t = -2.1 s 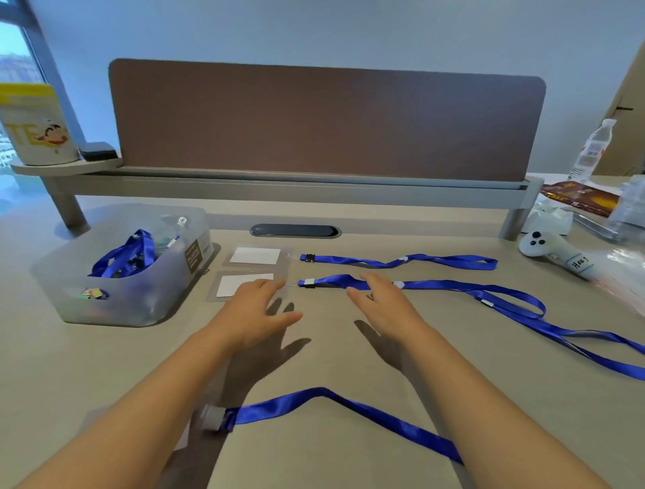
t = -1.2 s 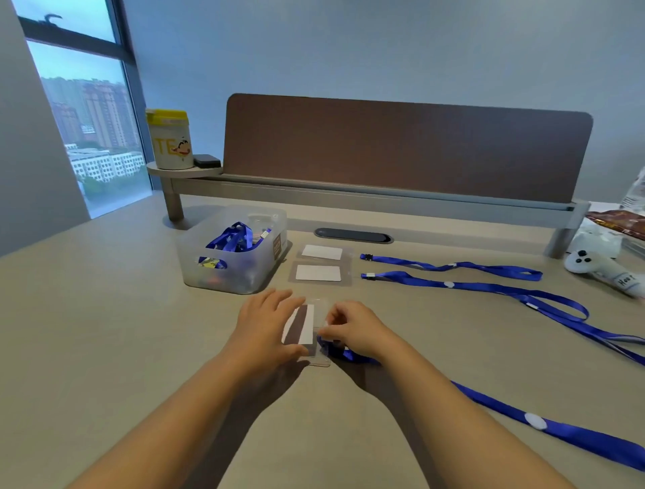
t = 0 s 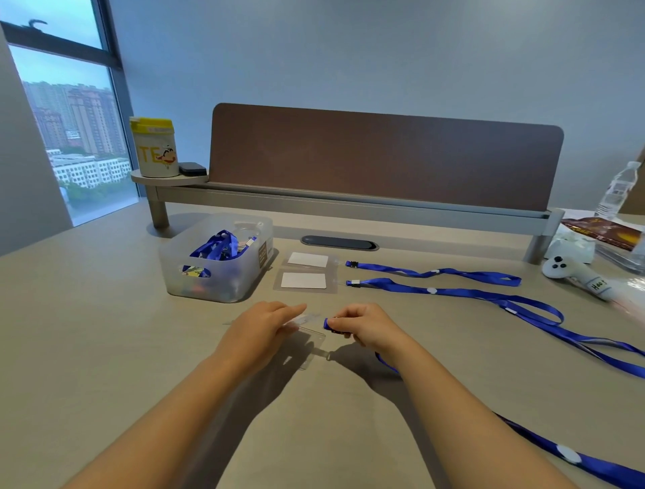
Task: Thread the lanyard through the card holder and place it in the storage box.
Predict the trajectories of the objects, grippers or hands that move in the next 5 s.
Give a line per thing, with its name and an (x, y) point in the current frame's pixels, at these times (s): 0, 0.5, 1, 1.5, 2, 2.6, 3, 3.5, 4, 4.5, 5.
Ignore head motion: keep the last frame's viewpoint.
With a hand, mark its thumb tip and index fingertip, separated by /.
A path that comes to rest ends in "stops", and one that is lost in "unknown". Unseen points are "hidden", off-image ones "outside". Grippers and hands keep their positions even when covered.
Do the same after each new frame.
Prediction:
clear card holder with white card: (297, 321) (302, 319) (305, 291) (308, 310) (303, 304) (295, 297) (302, 296) (282, 300) (286, 292) (280, 306) (270, 309)
blue lanyard with clear clip: (509, 423) (506, 422) (505, 418) (510, 425) (496, 418) (376, 354) (553, 446) (547, 441) (339, 333) (345, 357) (336, 363)
left hand: (292, 318)/(307, 293) (299, 312)/(303, 304) (313, 306)/(307, 276) (320, 307)/(311, 299) (316, 294)/(314, 297) (314, 307)/(310, 281) (300, 301)/(300, 294) (289, 289)/(292, 279) (282, 286)/(286, 277) (281, 299)/(286, 289) (269, 301)/(275, 290)
right hand: (325, 318)/(322, 322) (326, 317)/(318, 315) (323, 296)/(318, 300) (317, 307)/(311, 309) (314, 296)/(312, 298) (320, 287)/(313, 294) (319, 291)/(316, 295) (340, 267)/(335, 266) (348, 261)/(347, 264) (300, 337)/(319, 328) (316, 353)/(310, 329)

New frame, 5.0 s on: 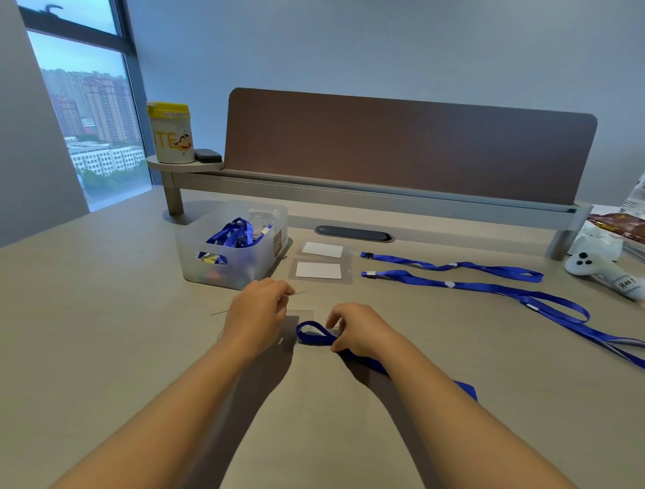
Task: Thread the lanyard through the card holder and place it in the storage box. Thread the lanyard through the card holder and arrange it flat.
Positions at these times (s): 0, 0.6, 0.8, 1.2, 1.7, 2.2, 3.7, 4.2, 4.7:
clear card holder with white card: (286, 297) (235, 230) (200, 194) (186, 188) (247, 193) (468, 270) (502, 283) (505, 287) (508, 288)
blue lanyard with clear clip: (353, 354) (285, 263) (245, 198) (234, 194) (247, 223) hidden hidden hidden hidden
blue lanyard with white slider: (595, 336) (595, 336) (595, 336) (595, 336) (595, 336) (595, 336) (595, 336) outside outside
blue lanyard with white slider: (477, 287) (477, 287) (477, 287) (477, 287) (477, 287) (477, 287) (514, 291) (532, 290) (532, 290)
left hand: (287, 289)/(292, 279) (231, 225)/(235, 215) (191, 190)/(197, 184) (173, 182)/(179, 176) (237, 185)/(242, 179) (464, 261)/(468, 257) (500, 276)/(505, 274) stops
right hand: (332, 343)/(325, 319) (284, 228)/(284, 213) (261, 173)/(261, 158) (247, 171)/(249, 160) (292, 210)/(295, 203) (531, 298)/(527, 289) (588, 314)/(579, 315) (549, 323)/(566, 337) (578, 316)/(553, 316)

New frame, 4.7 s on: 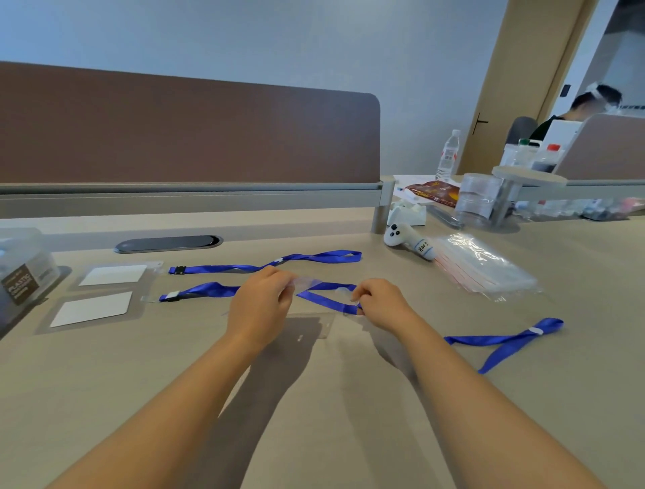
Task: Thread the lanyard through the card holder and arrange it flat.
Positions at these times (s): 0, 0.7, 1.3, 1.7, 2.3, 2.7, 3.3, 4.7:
clear card holder with white card: (298, 285) (258, 295) (218, 312) (187, 298) (167, 307) (165, 307) (157, 314) (40, 365)
blue lanyard with white slider: (484, 346) (407, 395) (348, 432) (175, 478) (117, 483) (126, 470) (179, 457) (231, 411)
left hand: (289, 276)/(295, 270) (252, 280)/(258, 271) (218, 287)/(234, 268) (180, 287)/(198, 263) (159, 293)/(180, 262) (167, 303)/(185, 271) (168, 293)/(177, 296) (100, 361)/(118, 348)
right hand: (369, 296)/(354, 300) (280, 293)/(281, 294) (238, 286)/(244, 282) (210, 281)/(207, 276) (190, 271)/(190, 274) (184, 288)/(188, 283) (166, 299)/(168, 288) (209, 322)/(203, 320)

